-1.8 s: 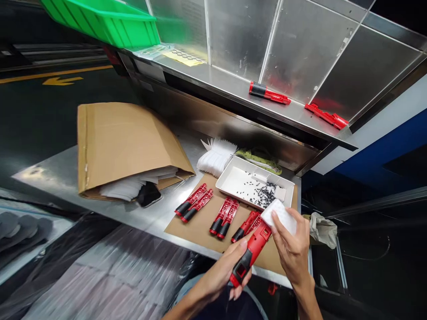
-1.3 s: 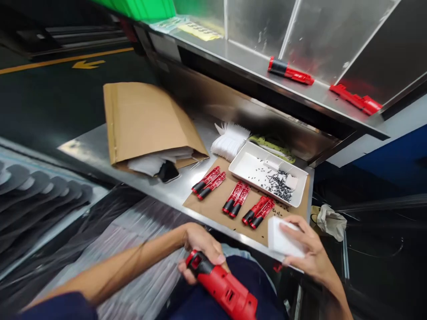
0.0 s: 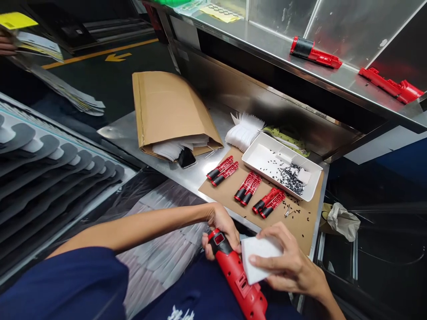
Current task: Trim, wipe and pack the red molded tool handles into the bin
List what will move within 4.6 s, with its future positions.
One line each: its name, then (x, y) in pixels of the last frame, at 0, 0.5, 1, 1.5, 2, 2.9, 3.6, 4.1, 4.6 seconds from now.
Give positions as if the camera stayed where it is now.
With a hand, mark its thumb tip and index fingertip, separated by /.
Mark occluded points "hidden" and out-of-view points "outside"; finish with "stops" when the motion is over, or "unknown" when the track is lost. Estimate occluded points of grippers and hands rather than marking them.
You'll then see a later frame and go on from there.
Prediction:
red and black tool handle: (237, 274) (230, 265) (248, 204) (250, 210) (252, 206) (251, 207) (250, 208) (253, 208) (254, 208)
white sponge block: (261, 258) (260, 257) (304, 211) (282, 195) (297, 183) (291, 175) (289, 178) stops
left hand: (257, 213)/(263, 212) (238, 253)/(258, 238) (244, 194)/(253, 203) (246, 200)/(254, 199) (246, 197)/(257, 212) (243, 200)/(253, 204) (245, 198)/(254, 206) (245, 199)/(254, 200) (246, 200)/(255, 200)
right hand: (267, 284)/(251, 269) (262, 278)/(246, 264) (298, 221)/(300, 206) (287, 198)/(285, 184) (286, 193)/(288, 178) (285, 175)/(277, 172) (268, 181)/(264, 190) (272, 186)/(266, 188) (273, 190)/(268, 189)

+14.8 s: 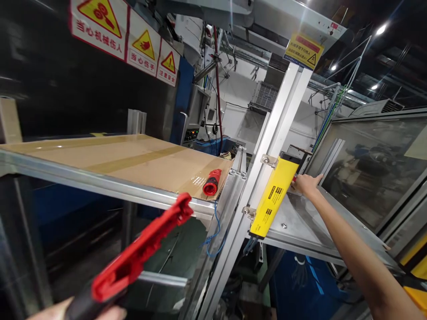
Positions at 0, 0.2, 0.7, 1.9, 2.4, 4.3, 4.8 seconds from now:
red and black tool handle: (294, 182) (294, 183) (304, 194) hidden hidden hidden hidden
right hand: (291, 181)/(296, 184) (292, 175)/(300, 184) outside/(267, 311) unknown

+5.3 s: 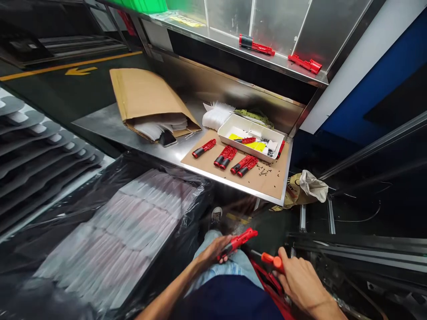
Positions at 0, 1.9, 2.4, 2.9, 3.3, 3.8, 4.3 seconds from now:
red and black tool handle: (237, 243) hidden hidden (155, 220) stops
red and black tool handle: (204, 148) (204, 148) (202, 166) (240, 227) (238, 226) (228, 220) (171, 216)
orange air blow gun: (272, 260) (244, 240) (251, 243) (261, 248) (277, 242) (269, 243) (236, 246)
left hand: (234, 234)/(239, 237) (165, 172)/(160, 170) (201, 160)/(208, 168) (243, 214)/(246, 221) (238, 219)/(240, 227) (225, 211)/(229, 217) (170, 206)/(169, 205)
right hand: (285, 262)/(281, 249) (241, 245)/(241, 245) unknown

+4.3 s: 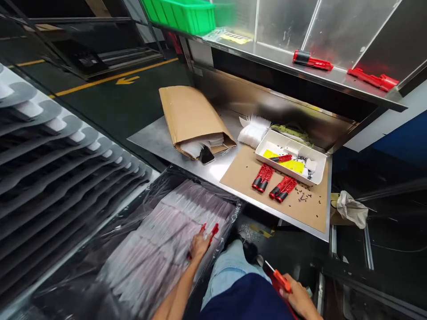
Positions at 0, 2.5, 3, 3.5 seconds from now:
red and black tool handle: (211, 235) hidden (197, 239) (197, 239)
red and black tool handle: (260, 177) (214, 244) (213, 233) (213, 233)
red and black tool handle: (266, 180) (266, 180) (266, 180) (254, 206)
orange air blow gun: (281, 281) (294, 285) (283, 275) (304, 300)
left hand: (213, 228)/(210, 224) (218, 236)/(220, 239) (249, 187)/(245, 182) (260, 208)/(261, 215)
right hand: (287, 290)/(279, 283) (297, 294)/(291, 282) (285, 288)/(279, 277) (301, 312)/(304, 287)

